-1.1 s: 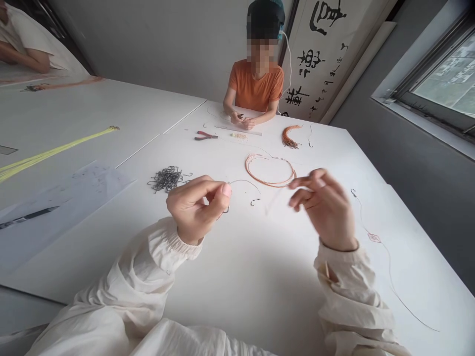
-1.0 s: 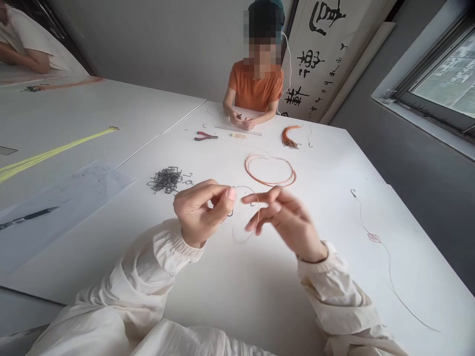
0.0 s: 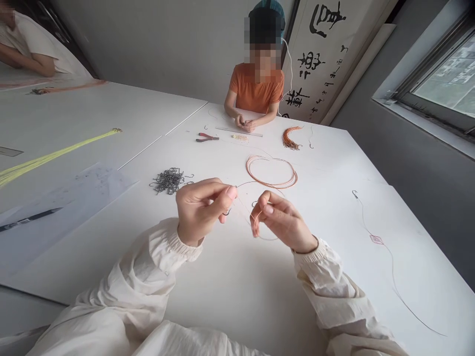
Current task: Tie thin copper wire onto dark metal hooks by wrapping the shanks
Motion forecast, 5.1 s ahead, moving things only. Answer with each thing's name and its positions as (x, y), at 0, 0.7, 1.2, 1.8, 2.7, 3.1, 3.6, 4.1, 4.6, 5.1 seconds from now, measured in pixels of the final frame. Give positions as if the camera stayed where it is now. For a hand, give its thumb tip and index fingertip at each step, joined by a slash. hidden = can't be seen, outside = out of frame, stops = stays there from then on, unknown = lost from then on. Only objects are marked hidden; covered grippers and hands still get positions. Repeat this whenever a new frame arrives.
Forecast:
dark metal hook: (228, 206) (229, 210) (227, 201) (228, 210) (228, 219) (231, 211) (233, 215) (245, 214) (250, 211) (253, 207)
thin copper wire: (267, 193) (296, 186) (256, 218) (247, 212) (285, 190) (292, 188) (308, 192) (256, 207) (259, 204) (257, 207)
left hand: (235, 191)/(234, 206) (236, 194)/(233, 210) (228, 186)/(225, 202) (235, 192)/(230, 209) (241, 208)/(237, 222) (239, 201)/(235, 219) (240, 205)/(230, 225) (257, 207)/(251, 223) (255, 212)/(260, 210) (251, 210)/(257, 211)
right hand: (267, 207)/(267, 212) (377, 174)/(385, 179) (314, 197)/(314, 197) (254, 210)/(259, 212) (319, 181)/(323, 200) (333, 179)/(338, 196) (358, 182)/(362, 199) (260, 212)/(258, 212) (265, 206)/(265, 210) (262, 209)/(266, 216)

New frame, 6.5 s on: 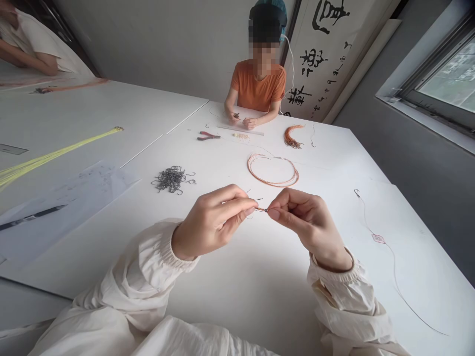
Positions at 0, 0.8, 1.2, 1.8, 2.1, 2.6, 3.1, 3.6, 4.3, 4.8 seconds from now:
thin copper wire: (263, 210) (260, 209) (259, 211) (255, 211) (259, 212) (260, 208) (261, 222) (258, 225) (270, 214) (267, 218)
left hand: (249, 211)/(261, 210) (254, 210)/(260, 212) (254, 210)/(258, 216) (248, 208)/(254, 209) (251, 211)/(266, 207) (251, 208)/(263, 206) (254, 212)/(263, 215) (259, 217)/(263, 223) (256, 215)/(260, 217) (257, 218)/(261, 222)
right hand: (271, 211)/(276, 220) (267, 213)/(269, 217) (267, 217)/(266, 220) (265, 216)/(261, 220) (265, 210)/(268, 217) (269, 211)/(267, 214) (275, 219)/(277, 227) (264, 216)/(265, 226) (284, 211)/(296, 225) (285, 214)/(303, 226)

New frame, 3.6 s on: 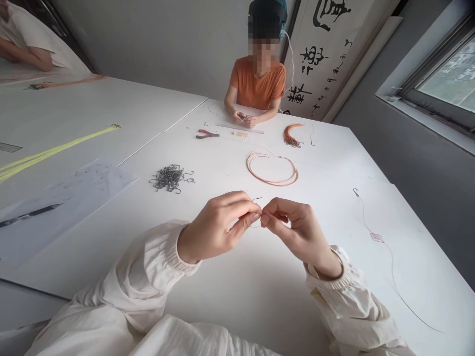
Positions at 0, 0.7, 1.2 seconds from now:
thin copper wire: (257, 225) (270, 214) (266, 218)
right hand: (263, 216)/(264, 226) (284, 211)/(296, 225) (285, 214)/(302, 226)

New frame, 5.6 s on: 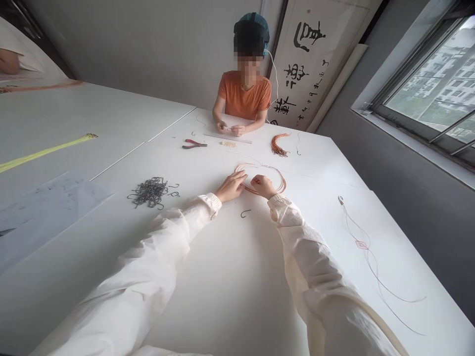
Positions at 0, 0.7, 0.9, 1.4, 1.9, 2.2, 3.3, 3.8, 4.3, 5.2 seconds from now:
dark metal hook: (245, 213) (245, 213) (245, 213) (245, 213) (243, 220) (248, 214) (249, 215) (249, 226) (247, 223) (284, 241)
thin copper wire: (256, 165) (252, 179) (252, 174) (232, 162) (201, 189) (165, 220) (170, 212) (167, 222) (166, 224) (202, 236)
left hand: (249, 186)/(251, 178) (249, 182)/(250, 176) (251, 176)/(250, 171) (203, 154)/(202, 160) unknown

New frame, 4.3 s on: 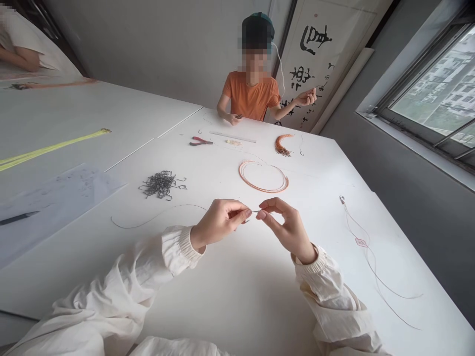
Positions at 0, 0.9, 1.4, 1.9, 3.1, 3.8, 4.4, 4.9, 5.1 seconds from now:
dark metal hook: (249, 216) (284, 232) hidden hidden (250, 207) (251, 214) (249, 218) (249, 223) (249, 226)
thin copper wire: (178, 206) (212, 215) (244, 244) (267, 216) (267, 207) (256, 214) (256, 218) (255, 223) (256, 225)
left hand: (252, 212)/(251, 222) (282, 236)/(287, 243) unknown

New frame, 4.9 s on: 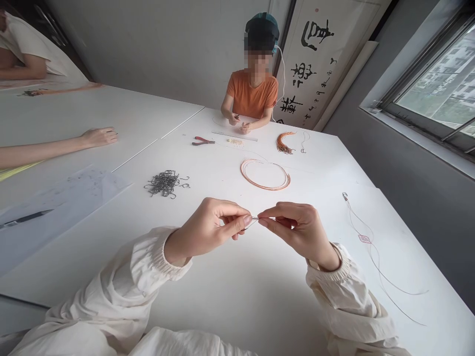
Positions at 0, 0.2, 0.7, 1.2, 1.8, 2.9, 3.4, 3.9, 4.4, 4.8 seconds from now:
dark metal hook: (251, 221) (251, 223) (255, 228) (249, 231) (249, 228) (247, 232) (248, 233) (247, 236) stops
thin copper wire: (255, 219) (256, 221) (257, 229) (255, 227) (256, 227) (256, 223) (257, 221) (255, 233) (259, 227) (258, 228)
left hand: (253, 221)/(253, 231) (253, 224)/(254, 234) (254, 237)/(260, 237) (257, 227)/(252, 238) (254, 223)/(244, 239) (255, 229)/(255, 238) (256, 229)/(253, 239) (249, 227)/(256, 240) (256, 234)/(257, 244) (257, 233)/(255, 243)
right hand: (263, 222)/(259, 223) (265, 223)/(260, 226) (265, 229)/(258, 233) (265, 230)/(259, 232) (262, 233)/(258, 228) (266, 231)/(258, 235) (266, 232)/(260, 234) (266, 234)/(260, 239) stops

